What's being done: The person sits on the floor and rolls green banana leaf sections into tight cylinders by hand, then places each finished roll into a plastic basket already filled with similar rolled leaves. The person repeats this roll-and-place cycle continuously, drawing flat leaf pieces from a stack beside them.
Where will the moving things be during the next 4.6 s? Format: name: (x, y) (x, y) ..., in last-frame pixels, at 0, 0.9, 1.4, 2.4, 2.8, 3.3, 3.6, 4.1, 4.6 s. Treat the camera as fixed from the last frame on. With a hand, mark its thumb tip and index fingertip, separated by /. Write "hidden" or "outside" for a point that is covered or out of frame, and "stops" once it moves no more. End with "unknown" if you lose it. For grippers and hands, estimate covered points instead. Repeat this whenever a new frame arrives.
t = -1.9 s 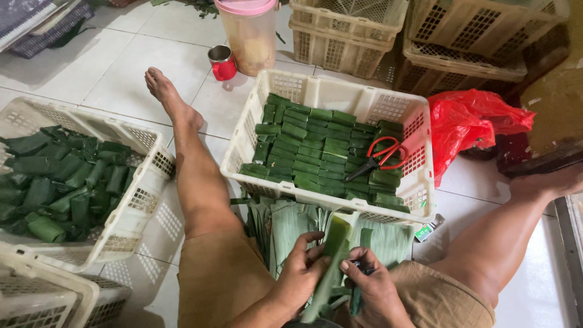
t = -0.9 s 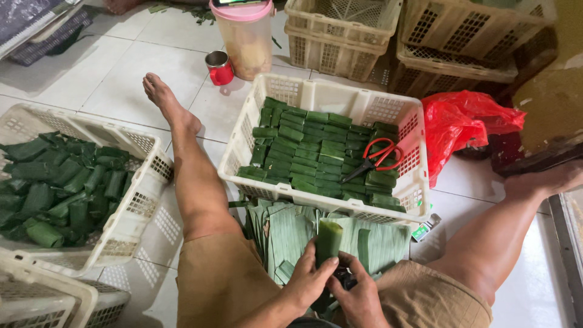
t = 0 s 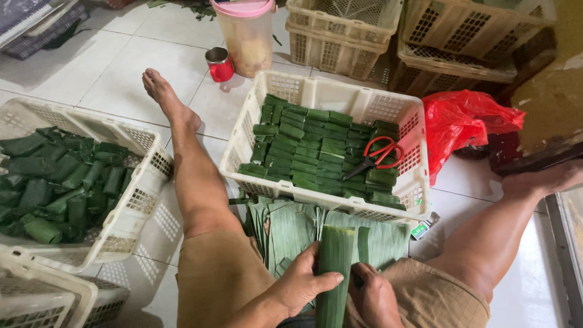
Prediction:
banana leaf wrapper rolled into a parcel: (333, 273) (325, 294) (326, 293) (322, 291) (307, 300) (302, 313) (298, 318) (318, 287) (331, 286)
small teal stapler: (357, 281) (356, 289) (357, 279) (356, 290) (344, 293) (340, 299) (334, 299) (371, 274) (369, 303)
left hand: (338, 277)/(338, 251) (324, 261)/(327, 257) (319, 258)/(323, 257) (322, 253)/(334, 261) (321, 266)/(322, 270) (329, 287)/(326, 281) (328, 290)/(324, 285) (318, 254)/(336, 258) (334, 285)/(334, 256)
right hand: (351, 278)/(353, 274) (342, 260)/(340, 256) (339, 269)/(340, 263) (349, 263)/(344, 263) (331, 296)/(340, 265) (329, 314)/(335, 281) (327, 310)/(340, 294) (352, 273)/(357, 251) (349, 298)/(351, 285)

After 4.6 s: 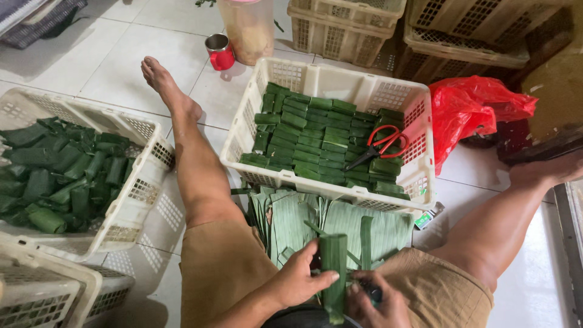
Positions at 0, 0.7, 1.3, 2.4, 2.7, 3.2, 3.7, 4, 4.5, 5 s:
banana leaf wrapper rolled into a parcel: (333, 275) (328, 297) (329, 299) (331, 303) (327, 284) (316, 294) (316, 297) (312, 291) (55, 175) (63, 183)
small teal stapler: (372, 292) (361, 277) (359, 293) (365, 285) (372, 278) (344, 293) (336, 295) (337, 290) (321, 230) (300, 221)
flat pale banana leaf piece: hidden hidden hidden hidden hidden hidden hidden hidden (291, 229) (280, 221)
left hand: (337, 275)/(337, 246) (324, 271)/(330, 266) (326, 273)/(329, 268) (339, 272)/(333, 275) (327, 256)/(336, 263) (325, 268)/(327, 272) (328, 274)/(327, 273) (323, 265)/(324, 269) (76, 216)/(105, 196) (244, 216)/(249, 212)
right hand: (352, 287)/(353, 274) (346, 274)/(344, 270) (339, 286)/(342, 276) (347, 277)/(350, 274) (353, 272)/(355, 268) (331, 304)/(340, 263) (330, 301)/(340, 281) (326, 293)/(335, 276) (311, 223)/(314, 218) (286, 220)/(296, 213)

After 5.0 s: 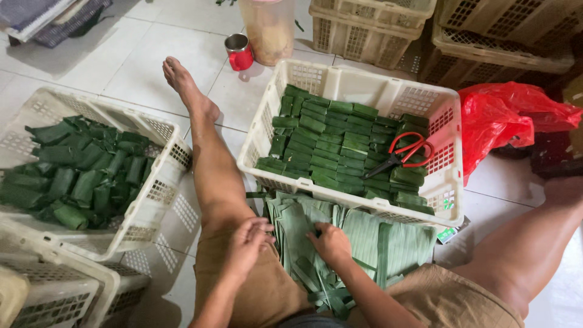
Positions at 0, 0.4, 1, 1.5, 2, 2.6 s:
small teal stapler: (317, 233) (359, 248) (351, 249) (355, 247) (361, 247) (347, 253)
flat pale banana leaf piece: (297, 232) (325, 227) (309, 202) (318, 243) (330, 240) (288, 241)
wide banana leaf piece: hidden hidden (315, 240) (309, 254) (303, 267) (324, 254)
left hand: (260, 225)/(265, 220) (309, 240)/(301, 214) (295, 214)/(294, 221) (301, 216)/(308, 224) (295, 219)/(300, 217) (279, 221)/(284, 222)
right hand: (303, 231)/(313, 224) (339, 242)/(342, 240) (336, 239)/(334, 241) (337, 237)/(337, 246) (344, 240)/(341, 241) (340, 248)/(344, 236)

